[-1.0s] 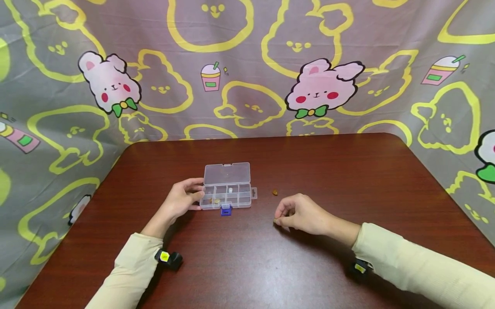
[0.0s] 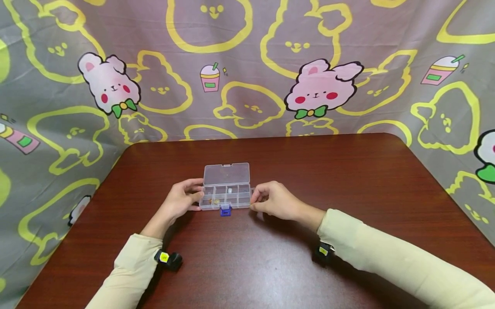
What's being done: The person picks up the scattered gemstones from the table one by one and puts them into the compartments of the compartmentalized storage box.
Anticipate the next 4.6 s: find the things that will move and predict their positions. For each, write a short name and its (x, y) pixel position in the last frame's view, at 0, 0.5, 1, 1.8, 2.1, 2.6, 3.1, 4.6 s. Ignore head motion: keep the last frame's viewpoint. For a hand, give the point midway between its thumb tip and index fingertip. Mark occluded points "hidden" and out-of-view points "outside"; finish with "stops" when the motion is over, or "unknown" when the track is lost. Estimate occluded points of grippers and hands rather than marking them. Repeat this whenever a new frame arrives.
small yellow-green gemstone: (251, 207) (241, 200) (232, 196) (230, 196) (230, 195) (231, 200) stops
right hand: (251, 207) (241, 202) (231, 197) (230, 195) (230, 195) (236, 194) (254, 195) (274, 194)

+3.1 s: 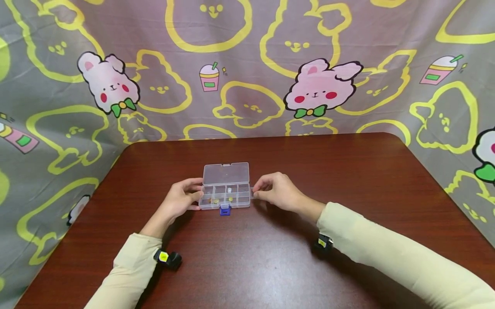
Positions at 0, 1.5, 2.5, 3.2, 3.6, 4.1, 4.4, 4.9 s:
small amber gemstone: hidden (274, 192) (274, 192) (277, 196) (271, 196) (259, 196) (253, 196) (244, 194)
right hand: (254, 195) (273, 193) (274, 194) (276, 196) (270, 195) (258, 195) (251, 196) (242, 196)

